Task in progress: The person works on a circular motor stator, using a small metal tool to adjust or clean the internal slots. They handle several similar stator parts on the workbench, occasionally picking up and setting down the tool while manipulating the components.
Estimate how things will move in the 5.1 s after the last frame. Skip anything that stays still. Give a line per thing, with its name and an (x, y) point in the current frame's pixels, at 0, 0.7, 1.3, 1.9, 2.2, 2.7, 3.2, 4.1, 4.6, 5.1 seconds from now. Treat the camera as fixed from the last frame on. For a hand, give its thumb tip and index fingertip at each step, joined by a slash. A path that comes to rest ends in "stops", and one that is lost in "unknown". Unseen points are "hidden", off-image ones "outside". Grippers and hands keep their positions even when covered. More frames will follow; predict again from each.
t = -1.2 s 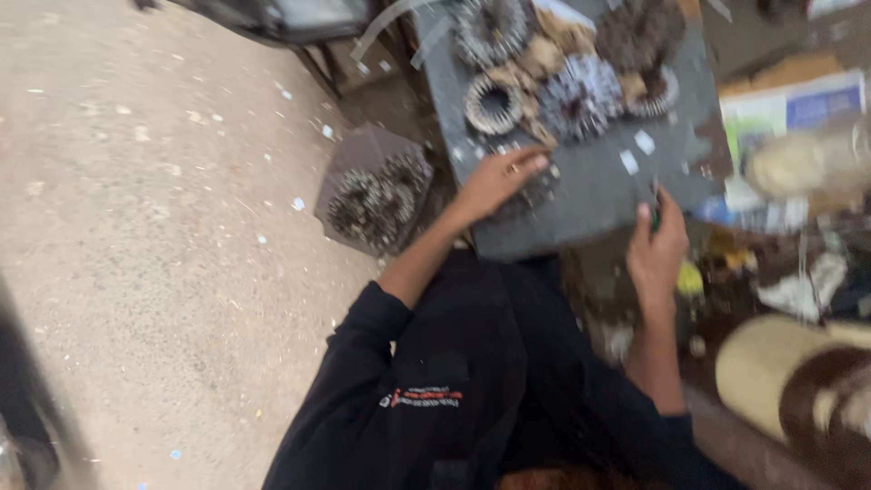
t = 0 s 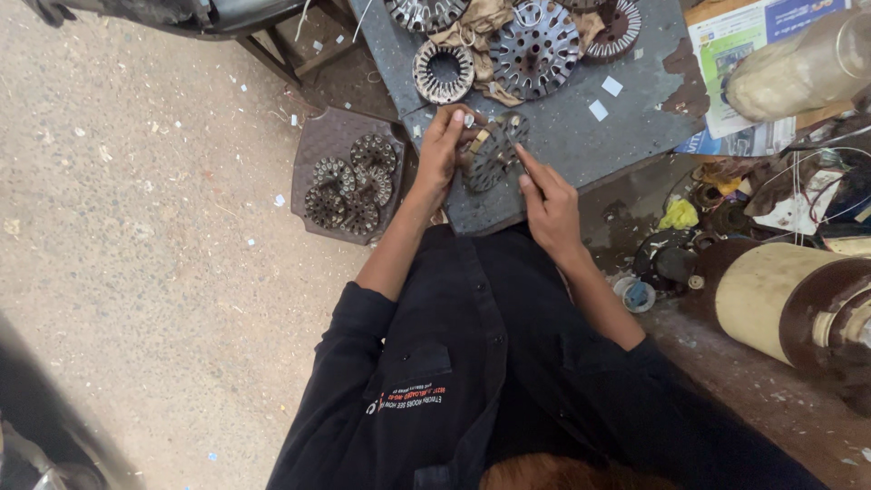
small green-handled metal tool: (519, 147) (524, 148) (509, 152) (541, 140) (525, 131) hidden hidden hidden (521, 158) (523, 156)
left hand: (465, 117)/(476, 114) (483, 136)/(493, 125) (478, 138)/(489, 126) (479, 128)/(490, 123) (510, 131)/(508, 102) (504, 121)/(499, 99) (500, 138)/(493, 111) (499, 147)/(497, 112) (485, 124)/(499, 116) (481, 121)/(486, 108)
right hand: (522, 176)/(520, 144) (543, 158)/(531, 143) (524, 174)/(515, 151) (551, 148)/(543, 128) (528, 161)/(526, 126) (525, 157)/(523, 118) (519, 167)/(517, 129) (507, 176)/(506, 138) (524, 184)/(522, 150) (526, 179)/(524, 148)

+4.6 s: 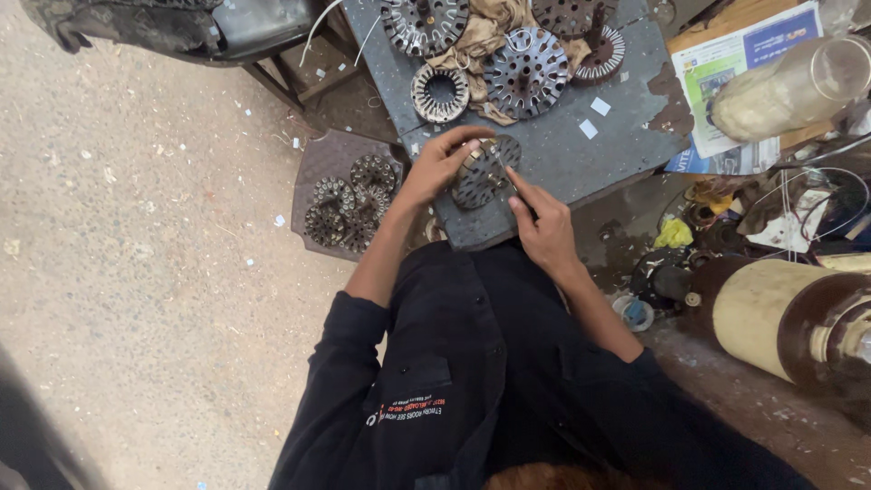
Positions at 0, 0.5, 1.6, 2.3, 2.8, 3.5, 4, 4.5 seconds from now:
small green-handled metal tool: (509, 174) (512, 172) (519, 164) (521, 156) (527, 164) (515, 168) (532, 157) hidden
left hand: (475, 142)/(489, 135) (471, 140)/(477, 127) (480, 162)/(482, 144) (479, 165)/(483, 144) (477, 167)/(481, 146) (485, 180)/(479, 157) (474, 179)/(473, 159) (476, 177)/(474, 155)
right hand: (513, 199)/(510, 166) (515, 194)/(512, 165) (536, 169)/(523, 158) (497, 154)/(506, 145) (503, 165)/(513, 152) (531, 185)/(517, 165) (536, 170)/(527, 154) (526, 173)/(502, 156)

